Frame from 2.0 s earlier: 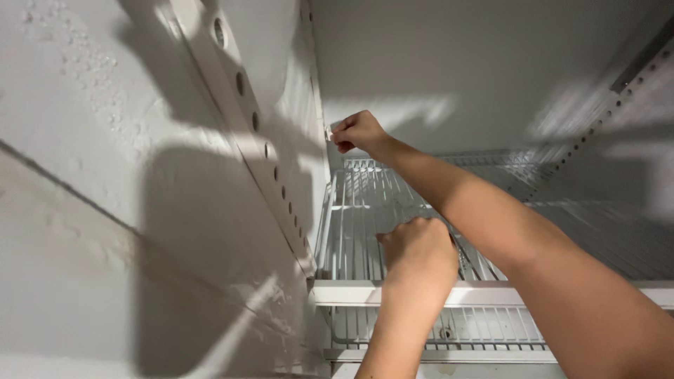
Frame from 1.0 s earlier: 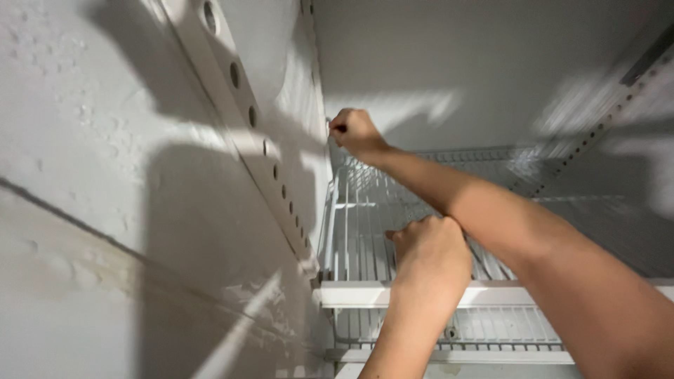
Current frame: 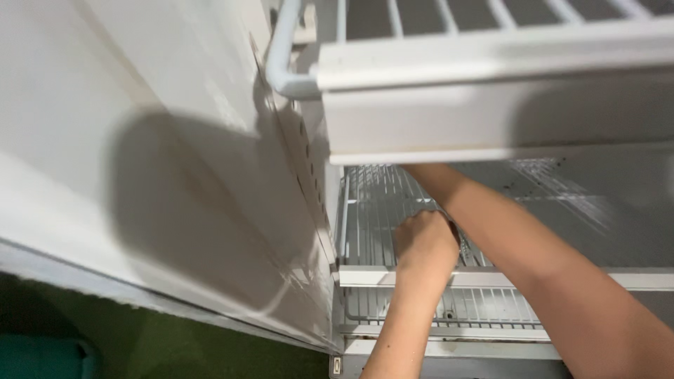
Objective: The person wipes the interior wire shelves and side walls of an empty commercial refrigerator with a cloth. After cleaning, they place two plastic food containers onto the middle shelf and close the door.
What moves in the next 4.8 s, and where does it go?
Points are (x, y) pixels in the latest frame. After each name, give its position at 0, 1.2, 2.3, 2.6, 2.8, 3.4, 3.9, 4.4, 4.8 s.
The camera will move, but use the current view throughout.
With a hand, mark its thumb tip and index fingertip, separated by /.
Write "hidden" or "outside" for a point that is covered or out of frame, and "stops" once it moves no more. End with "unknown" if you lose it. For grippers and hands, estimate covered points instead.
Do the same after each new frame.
white wire shelf: (490, 211) (457, 233) (455, 243) (461, 249) (465, 252) (479, 258) (472, 256) (467, 259) (468, 261)
left hand: (444, 228)/(445, 233) (418, 241)/(412, 245) (447, 270)/(414, 254) (409, 286)/(440, 265) (411, 293)/(438, 272) (421, 316)/(441, 292) (415, 306)/(436, 285) (411, 312)/(432, 289) (413, 314)/(433, 292)
right hand: (368, 130)/(368, 124) (455, 245)/(462, 248) (473, 291)/(468, 278) (480, 297)/(475, 284) (487, 305)/(484, 297) (499, 335)/(497, 331) (490, 325)/(488, 325) (482, 331)/(484, 332) (483, 332)/(485, 332)

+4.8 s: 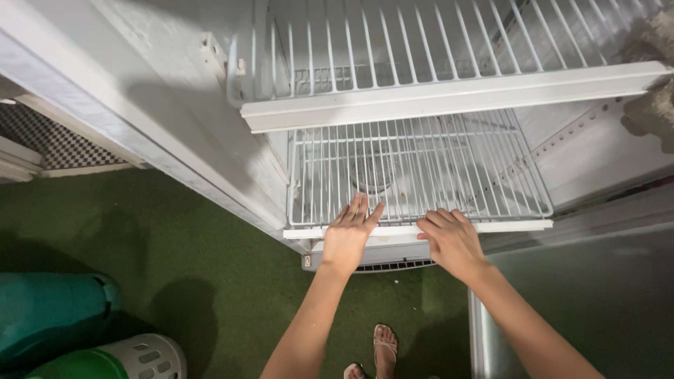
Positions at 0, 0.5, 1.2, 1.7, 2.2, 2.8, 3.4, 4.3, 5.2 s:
white wire shelf: (411, 168) (413, 164) (402, 158) (394, 146) (394, 116) (410, 102) (410, 100) (431, 106) (435, 102)
small white shelf clip: hidden hidden hidden hidden hidden (280, 34) (278, 22) (276, 11) (270, 0)
left hand: (360, 224)/(378, 202) (359, 221)/(380, 200) (362, 209)/(380, 193) (361, 196)/(381, 176) (398, 162)/(378, 157) (386, 145)/(379, 154) (381, 146)/(385, 150) (359, 130)/(349, 143) (363, 131)/(349, 143)
right hand: (423, 233)/(425, 232) (428, 229)/(426, 227) (427, 216)/(425, 213) (416, 193)/(415, 176) (402, 151)/(409, 153) (288, 44)/(284, 16) (287, 32)/(279, 22) (288, 19)/(278, 9) (270, 5)/outside

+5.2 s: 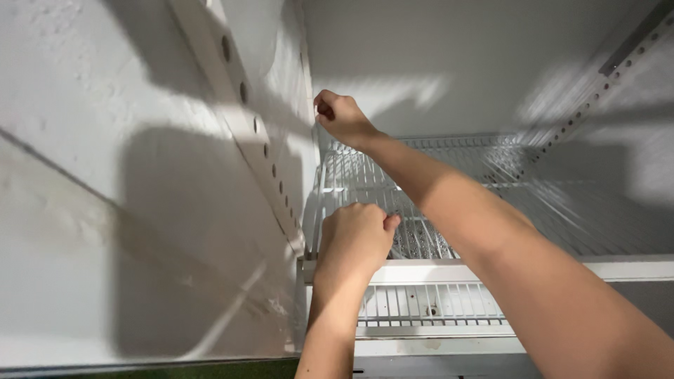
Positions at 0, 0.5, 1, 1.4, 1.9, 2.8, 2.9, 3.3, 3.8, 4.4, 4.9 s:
white wire shelf: (469, 195) (465, 189) (469, 195) (466, 193) (465, 195) (459, 198) (458, 198) (455, 199) (455, 200) (447, 227) (430, 233)
small white shelf clip: (317, 109) (316, 110) (338, 100) (331, 93) (310, 103) (303, 114) (303, 114) (301, 114) (305, 117) hidden hidden
left hand: (398, 218)/(383, 229) (396, 215)/(384, 229) (399, 220)/(384, 235) (401, 218)/(384, 231) (403, 220)/(384, 236) (396, 226)/(377, 243) (396, 227)/(379, 242) (395, 226)/(375, 242) (393, 226)/(376, 243) (387, 229)/(380, 234) (401, 257)/(398, 255)
right hand: (316, 113)/(314, 107) (317, 121)/(319, 114) (329, 103)/(328, 104) (327, 96)/(329, 91) (311, 96)/(312, 97) (301, 110)/(304, 112) (299, 111)/(303, 113) (301, 115)/(298, 111) (305, 123)/(304, 107) (405, 203)/(408, 194) (428, 253)/(449, 265)

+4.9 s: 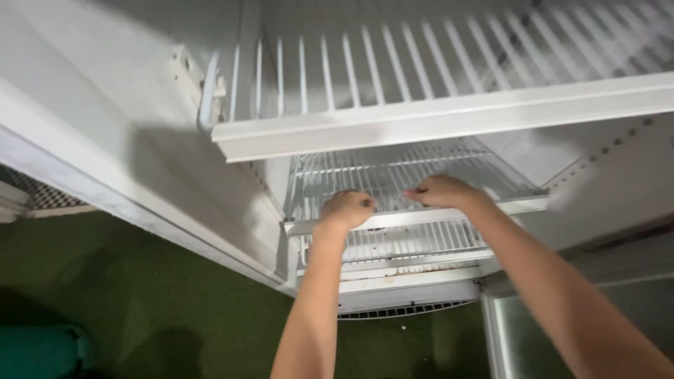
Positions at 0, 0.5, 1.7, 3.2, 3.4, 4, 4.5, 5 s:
white wire shelf: (405, 174) (399, 178) (417, 181) (400, 195) (396, 196) (393, 192) (400, 189) (394, 187)
left hand: (375, 203)/(373, 200) (372, 201)/(361, 222) (378, 237)/(367, 249) (367, 238)/(358, 245) (362, 236)/(352, 245) (360, 231)/(351, 227) (368, 237)/(358, 229) (349, 305)/(336, 273)
right hand: (404, 194)/(427, 204) (405, 198)/(421, 210) (428, 217)/(439, 232) (408, 218)/(418, 232) (406, 216)/(416, 233) (401, 220)/(409, 216) (408, 216)/(413, 199) (407, 216)/(414, 198)

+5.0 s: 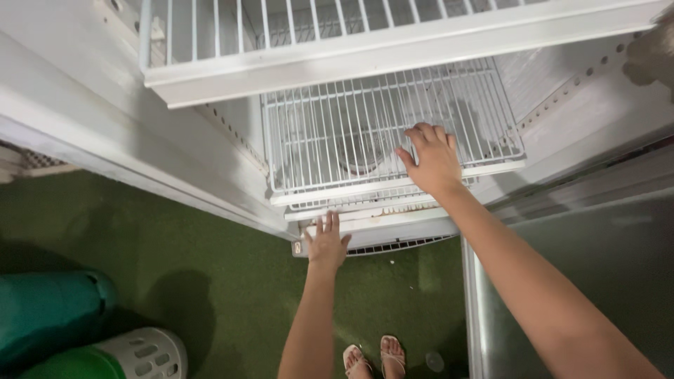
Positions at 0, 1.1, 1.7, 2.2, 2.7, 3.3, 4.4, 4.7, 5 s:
white wire shelf: (388, 126) (432, 130) (432, 130) (432, 130) (432, 130) (432, 130) (432, 130) (426, 140) (425, 136)
beige cleaning cloth: (651, 58) (642, 19) (465, 180) (493, 165) (353, 195) (497, 165) (383, 181) (397, 195) (401, 192)
left hand: (347, 237)/(335, 211) (283, 2)/outside (294, 39)/outside (314, 46)/outside (342, 57)/outside (333, 58)/outside (370, 213)/(353, 174) (342, 215)/(356, 172) (341, 211)/(357, 168)
right hand: (400, 154)/(407, 137) outside (487, 181)/(486, 155) (490, 181)/(488, 157) (355, 223)/(347, 189) (521, 198)/(493, 162) (390, 203)/(371, 181) (406, 197)/(389, 170) (405, 197)/(392, 170)

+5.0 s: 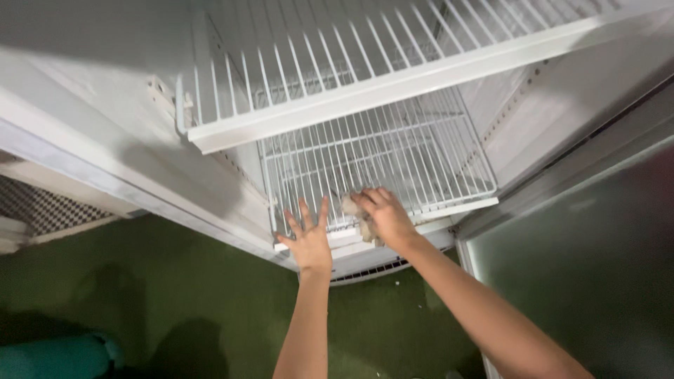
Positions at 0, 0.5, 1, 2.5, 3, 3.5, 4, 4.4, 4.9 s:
white wire shelf: (374, 163) (376, 165) (378, 158) (367, 162) (365, 147) (364, 153) (356, 163) stops
beige cleaning cloth: (361, 216) (395, 207) (400, 211) (394, 150) (394, 150) (394, 150) (377, 142) (391, 174) hidden
left hand: (313, 238)/(323, 196) (311, 243)/(321, 196) (310, 247)/(311, 193) (364, 237)/(338, 216) (358, 220)/(331, 199) (358, 220)/(333, 197) (347, 218)/(332, 191) (327, 205)/(330, 175) (288, 131)/(277, 100)
right hand: (370, 218)/(355, 195) (420, 227)/(389, 204) (416, 226)/(384, 213) (442, 216)/(418, 197) (440, 198)/(415, 181) (432, 199)/(412, 184) (367, 179)/(370, 156) (412, 172)/(408, 155) (489, 118)/(526, 11)

